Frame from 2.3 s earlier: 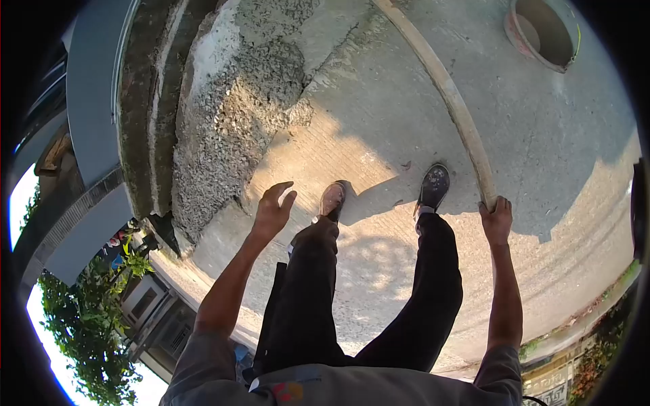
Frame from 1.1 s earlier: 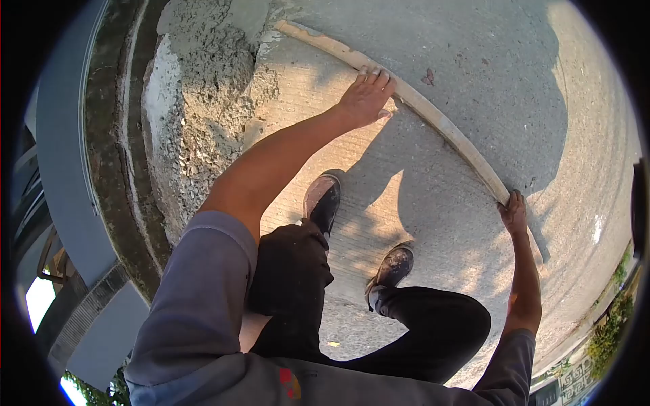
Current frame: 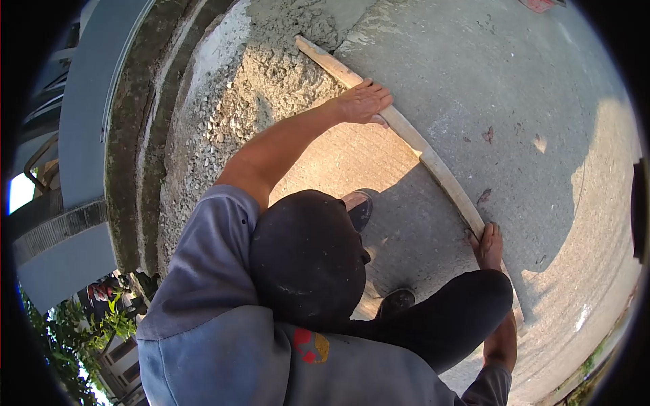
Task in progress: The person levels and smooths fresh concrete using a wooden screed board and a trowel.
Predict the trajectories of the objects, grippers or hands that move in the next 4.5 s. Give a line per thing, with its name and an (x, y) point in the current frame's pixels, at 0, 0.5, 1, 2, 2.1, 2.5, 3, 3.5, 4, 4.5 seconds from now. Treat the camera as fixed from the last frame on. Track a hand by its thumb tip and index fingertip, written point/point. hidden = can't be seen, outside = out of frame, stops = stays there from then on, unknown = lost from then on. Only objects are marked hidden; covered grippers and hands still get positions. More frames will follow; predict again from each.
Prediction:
long wooden screed board: (429, 157) (433, 177) (405, 149) (323, 147) (330, 144) (440, 139) (400, 141) (360, 150) (422, 194) (414, 159)
left hand: (386, 126)/(386, 102) (415, 175)/(415, 156) (378, 145)/(375, 122) (279, 125)/(271, 102) (281, 125)/(276, 100) (417, 128)/(419, 102) (371, 118)/(374, 93) (329, 122)/(332, 96) (405, 197)/(402, 175) (384, 149)/(380, 126)
right hand: (472, 236)/(486, 228) (494, 270)/(506, 264) (483, 250)/(495, 239) (382, 207)/(395, 197) (393, 207)/(405, 198) (477, 254)/(490, 248) (435, 237)/(450, 232) (401, 237)/(414, 227) (491, 262)/(506, 252) (476, 237)/(488, 227)

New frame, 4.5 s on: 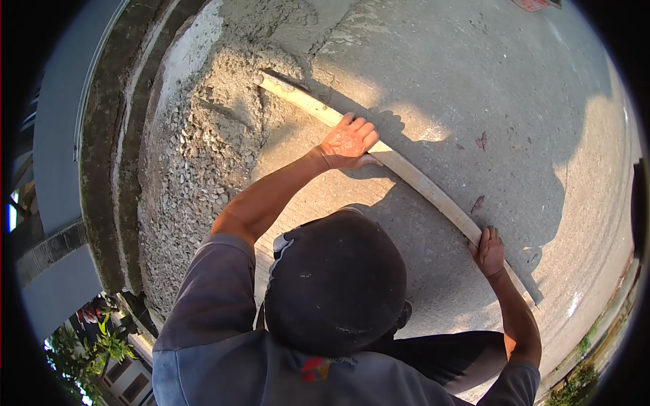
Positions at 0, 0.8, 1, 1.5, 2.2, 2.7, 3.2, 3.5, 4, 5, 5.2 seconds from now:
long wooden screed board: (406, 171) (417, 168) (421, 157) (422, 167) (416, 132) (451, 155) (401, 150) (392, 118) (408, 126) (393, 129) (392, 156)
left hand: (375, 162)/(370, 137) (386, 151)/(383, 125) (384, 137)/(381, 109) (392, 153)/(396, 128) (379, 103)/(377, 78) (431, 140)/(432, 110) (374, 125)/(370, 92) (350, 85)/(347, 51) (370, 96)/(368, 65) (349, 106)/(347, 79) (362, 131)/(363, 105)
right hand: (470, 244)/(483, 234) (468, 247)/(482, 240) (465, 238)/(479, 232) (469, 248)/(483, 241) (456, 209)/(471, 202) (471, 248)/(486, 245) (442, 227)/(458, 224) (422, 186)/(440, 184) (440, 210)/(457, 206) (433, 198)/(450, 194) (438, 234)/(453, 228)

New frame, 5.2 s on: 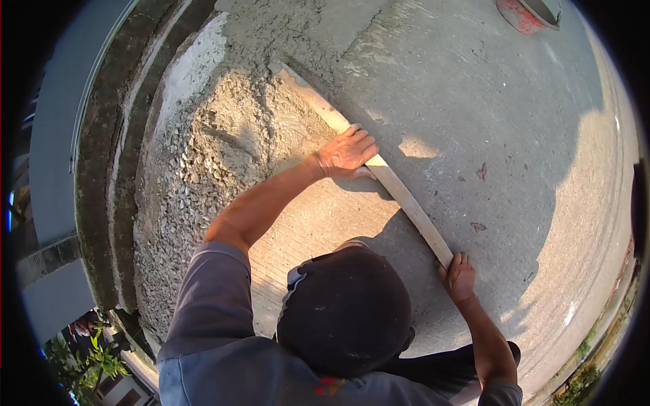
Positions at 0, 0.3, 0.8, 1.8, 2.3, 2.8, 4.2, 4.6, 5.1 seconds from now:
long wooden screed board: (398, 191) (408, 158) (403, 154) (411, 175) (382, 163) (349, 152) (354, 170) (383, 190) (372, 201)
left hand: (370, 167)/(372, 141) (373, 129)/(371, 104) (368, 126)/(367, 100) (394, 172)/(392, 138) (361, 163)/(359, 129) (320, 142)/(317, 108) (317, 158)/(308, 127) (359, 191)/(352, 165) (351, 204)/(339, 178)
right hand: (440, 262)/(454, 257) (440, 233)/(456, 227) (435, 227)/(451, 224) (440, 267)/(456, 264) (423, 255)/(440, 250) (399, 230)/(416, 223) (405, 228)/(421, 222) (441, 258)/(454, 249) (441, 265)/(452, 254)

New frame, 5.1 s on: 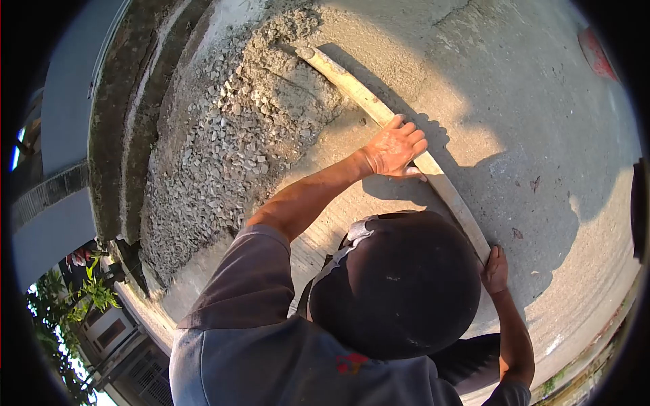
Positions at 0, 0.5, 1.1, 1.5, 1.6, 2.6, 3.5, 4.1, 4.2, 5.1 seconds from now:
long wooden screed board: (437, 179) (410, 180) (425, 178) (477, 174) (448, 150) (391, 120) (417, 159) (430, 134) (437, 145) (482, 111)
left hand: (421, 177)/(416, 146) (367, 161)/(363, 127) (387, 161)/(385, 126) (470, 185)/(473, 158) (426, 138)/(424, 106) (340, 90)/(331, 50) (386, 150)/(379, 113) (384, 108)/(373, 72) (396, 119)/(387, 84) (462, 83)/(461, 51)
right hand: (478, 260)/(491, 253) (456, 239)/(467, 230) (465, 247)/(479, 238) (498, 269)/(512, 263) (480, 236)/(495, 229) (422, 175)/(438, 169) (463, 228)/(476, 221) (463, 198)/(477, 191) (469, 208)/(485, 202) (490, 183)/(507, 188)

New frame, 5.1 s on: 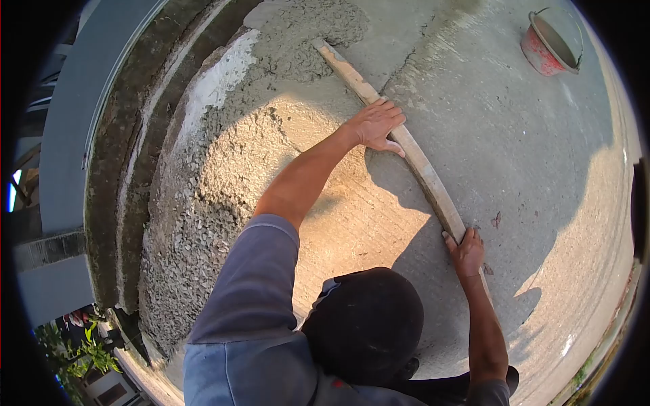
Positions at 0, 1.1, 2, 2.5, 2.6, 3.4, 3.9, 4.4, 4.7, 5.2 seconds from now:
long wooden screed board: (426, 175) (367, 181) (345, 244) (467, 224) (453, 213) (382, 244) (372, 262) (451, 197) (448, 197) (498, 229)
left hand: (401, 155)/(397, 122) (331, 158)/(325, 123) (299, 225)/(285, 193) (462, 234)/(463, 204) (448, 220)/(448, 189) (366, 247)/(354, 219) (315, 251)/(299, 220) (311, 211)/(307, 178) (306, 229)/(299, 194) outside
right hand: (446, 236)/(464, 236) (396, 228)/(415, 224) (384, 274)/(398, 266) (473, 305)/(488, 304) (467, 294)/(483, 292) (443, 291)/(457, 282) (413, 278)/(424, 265) (492, 259)/(506, 252) (491, 261)/(510, 251) (493, 394)/(500, 392)

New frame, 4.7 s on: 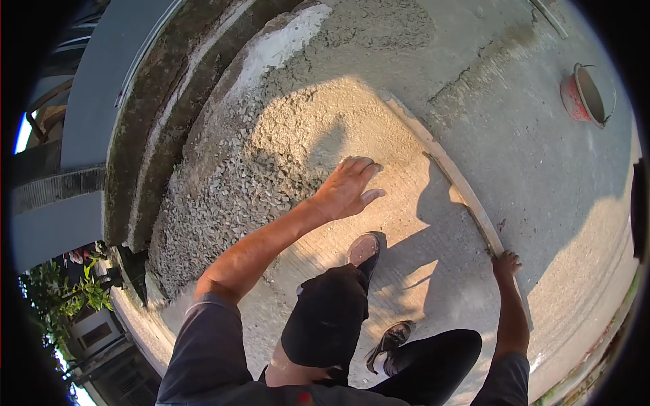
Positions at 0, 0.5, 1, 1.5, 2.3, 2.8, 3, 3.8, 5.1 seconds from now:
long wooden screed board: (469, 196) (502, 229) stops
left hand: (377, 194)/(374, 168) (221, 384)/(211, 379) outside (316, 386)/(309, 393) (546, 340)/(511, 384) unknown
right hand: (491, 256)/(506, 252) (474, 363)/(479, 365) (553, 376)/(547, 378) (580, 375)/(577, 379) (625, 293)/(617, 298) unknown

